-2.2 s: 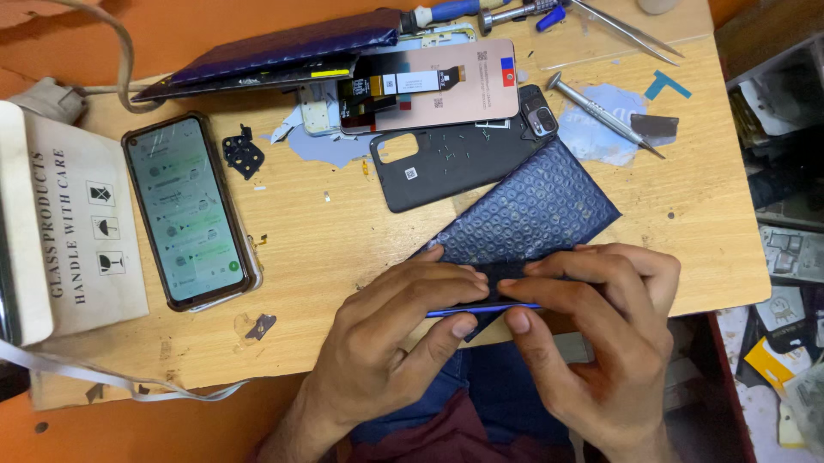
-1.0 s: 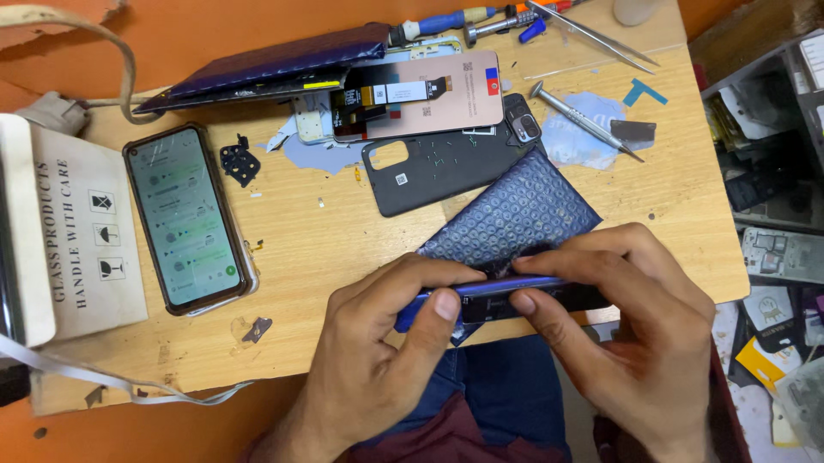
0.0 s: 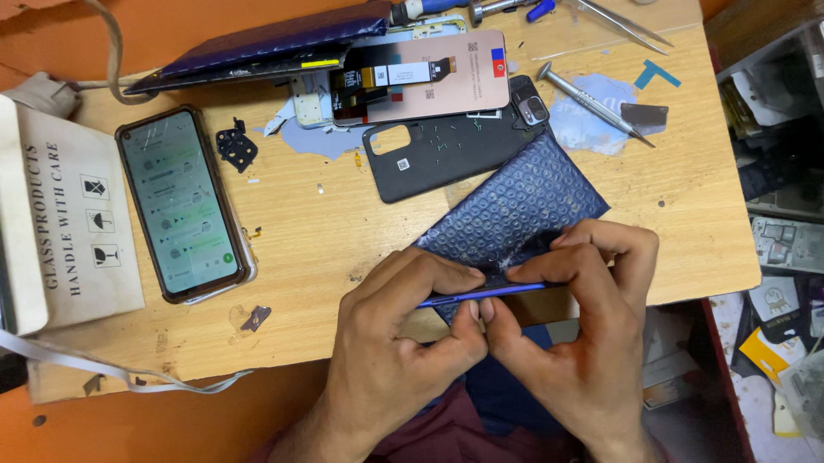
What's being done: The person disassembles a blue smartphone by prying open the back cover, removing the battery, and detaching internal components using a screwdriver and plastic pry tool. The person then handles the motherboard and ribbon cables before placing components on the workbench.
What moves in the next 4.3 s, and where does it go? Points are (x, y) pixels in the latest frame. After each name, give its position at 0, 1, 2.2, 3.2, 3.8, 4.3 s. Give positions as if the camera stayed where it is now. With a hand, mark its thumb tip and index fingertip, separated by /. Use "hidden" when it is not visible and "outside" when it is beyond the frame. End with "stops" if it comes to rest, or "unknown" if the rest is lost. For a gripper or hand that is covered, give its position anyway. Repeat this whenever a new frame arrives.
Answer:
blue smartphone without back cover: (496, 292) (492, 307) (493, 315) (493, 319) (482, 323) (487, 313)
left hand: (475, 311)/(461, 289) (477, 324)/(462, 300) (476, 334)/(465, 309) (474, 336)/(466, 313) (456, 349)/(441, 328) (420, 346)/(422, 306)
right hand: (490, 302)/(529, 276) (492, 319)/(530, 292) (493, 327)/(511, 303) (492, 332)/(515, 308) (481, 327)/(499, 308) (495, 329)/(528, 287)

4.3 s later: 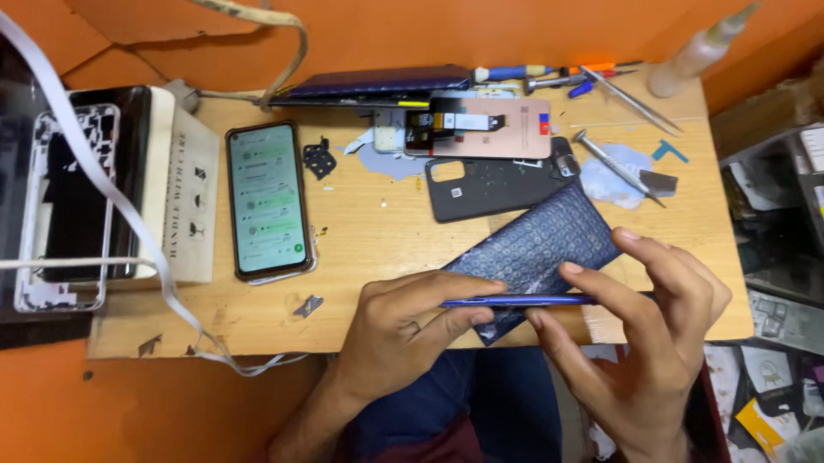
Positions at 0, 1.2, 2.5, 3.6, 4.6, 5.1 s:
blue smartphone without back cover: (541, 300) (582, 289) (603, 311) (602, 334) (595, 339) (582, 334)
left hand: (486, 318)/(492, 286) (528, 303)/(524, 272) (604, 325)/(590, 299) (609, 377)/(599, 337) (577, 383)/(568, 318) (609, 398)/(578, 344)
right hand: (540, 320)/(576, 281) (591, 300)/(632, 279) (632, 328)/(647, 307) (617, 391)/(636, 350) (622, 383)/(619, 335) (629, 390)/(623, 356)

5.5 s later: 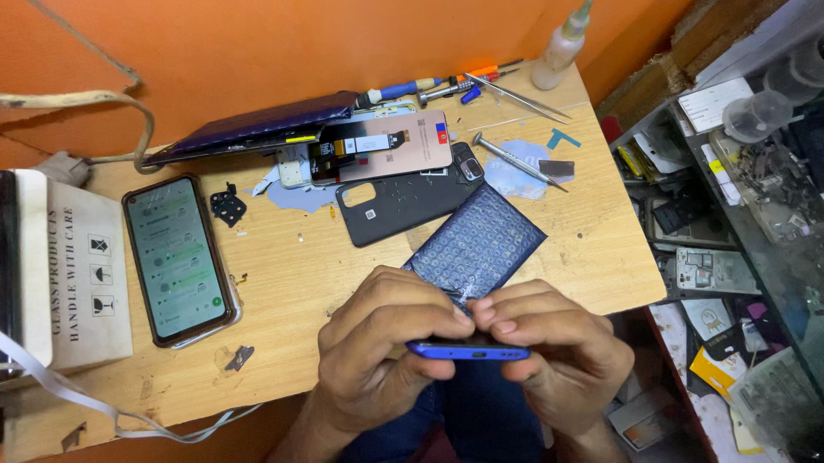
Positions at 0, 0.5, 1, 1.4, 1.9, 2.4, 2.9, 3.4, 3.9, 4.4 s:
blue smartphone without back cover: (463, 337) (464, 310) (502, 245) (457, 302) (459, 279) (462, 265) (468, 259) (463, 262) (535, 252) (523, 335)
left hand: (456, 375)/(447, 325) (479, 325)/(455, 281) (432, 257)/(415, 203) (384, 274)/(419, 266) (407, 301)/(393, 221) (427, 265)/(407, 208) (449, 273)/(403, 198) (447, 275)/(401, 202) (293, 254)/(389, 182) (504, 345)/(466, 281)
right hand: (508, 364)/(502, 324) (520, 324)/(516, 296) (612, 256)/(593, 254) (474, 313)/(469, 291) (477, 284)/(484, 264) (482, 268)/(486, 258) (486, 258)/(491, 251) (479, 261)/(486, 253) (563, 269)/(586, 242) (591, 327)/(515, 292)

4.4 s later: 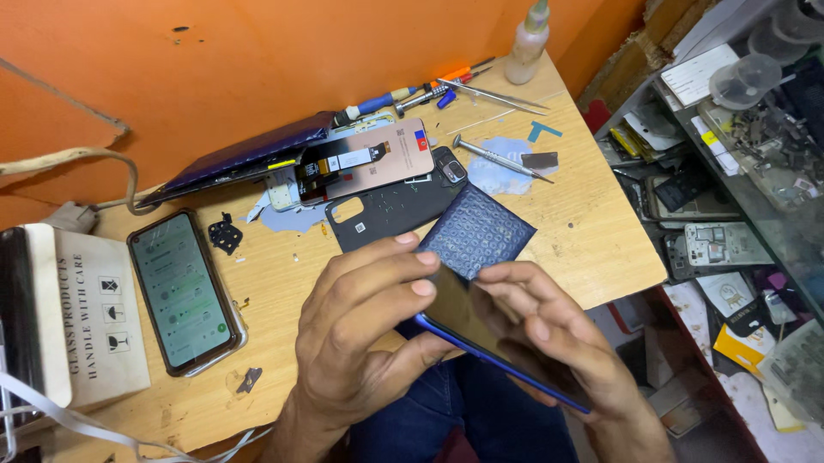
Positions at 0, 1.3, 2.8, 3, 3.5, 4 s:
blue smartphone without back cover: (496, 334) (525, 334) (501, 334) (499, 329) (489, 316) (474, 294)
left hand: (475, 346)/(420, 288) (459, 316)/(447, 307) (481, 344)/(458, 332) (476, 340)/(453, 330) (495, 359)/(448, 326) (465, 307)/(424, 297)
right hand: (566, 319)/(495, 290) (535, 366)/(538, 329) (523, 360)/(523, 318) (522, 350)/(517, 310) (511, 346)/(503, 299) (494, 308)/(496, 257)

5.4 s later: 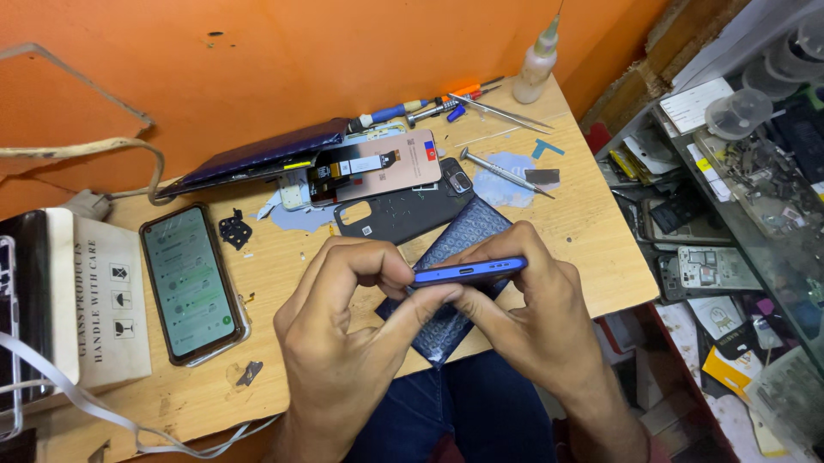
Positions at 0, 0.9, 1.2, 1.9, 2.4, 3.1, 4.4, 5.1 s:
blue smartphone without back cover: (466, 274) (415, 309) (405, 305) (380, 323) (379, 330) (370, 336) (516, 281) (485, 238)
left hand: (446, 289)/(400, 271) (383, 323)/(350, 304) (376, 316)/(343, 295) (340, 337)/(315, 321) (380, 360)/(333, 329) (351, 350)/(333, 339) (421, 292)/(398, 268) (448, 288)/(429, 277)
right hand: (451, 294)/(476, 262) (421, 314)/(438, 291) (422, 316)/(429, 290) (402, 327)/(408, 303) (394, 336)/(398, 307) (395, 340)/(385, 318) (658, 336)/(565, 208) (533, 319)/(475, 200)

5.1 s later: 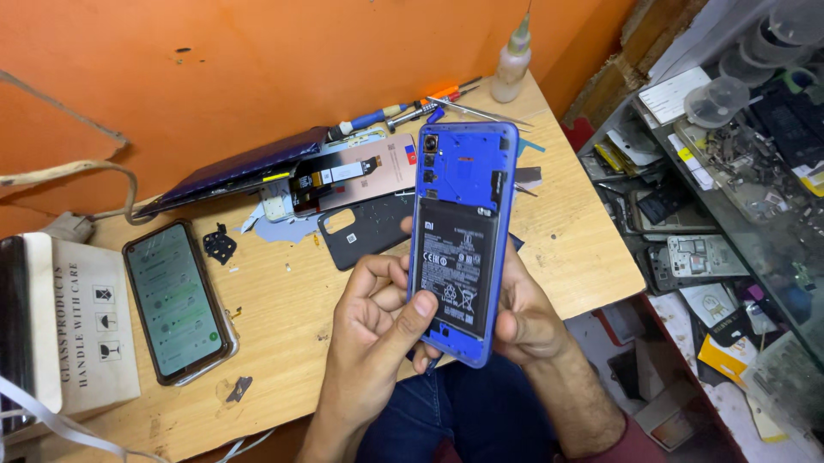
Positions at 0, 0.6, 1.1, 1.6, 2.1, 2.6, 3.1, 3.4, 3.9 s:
blue smartphone without back cover: (461, 242) (476, 215) (508, 225) (517, 216) (512, 221) (492, 237) (444, 279) (436, 276) (446, 286)
left hand: (426, 294)/(409, 284) (452, 274)/(444, 229) (480, 270)/(483, 239) (495, 286)/(522, 207) (492, 307)/(504, 238) (466, 289)/(471, 262) (423, 339)/(438, 263) (415, 334)/(407, 284) (407, 349)/(404, 301)
right hand: (509, 321)/(451, 203) (437, 297)/(491, 189) (451, 286)/(509, 200) (447, 299)/(512, 203) (445, 298)/(510, 207) (437, 305)/(504, 212) (438, 293)/(495, 242) (439, 288)/(479, 252) (454, 276)/(472, 261)

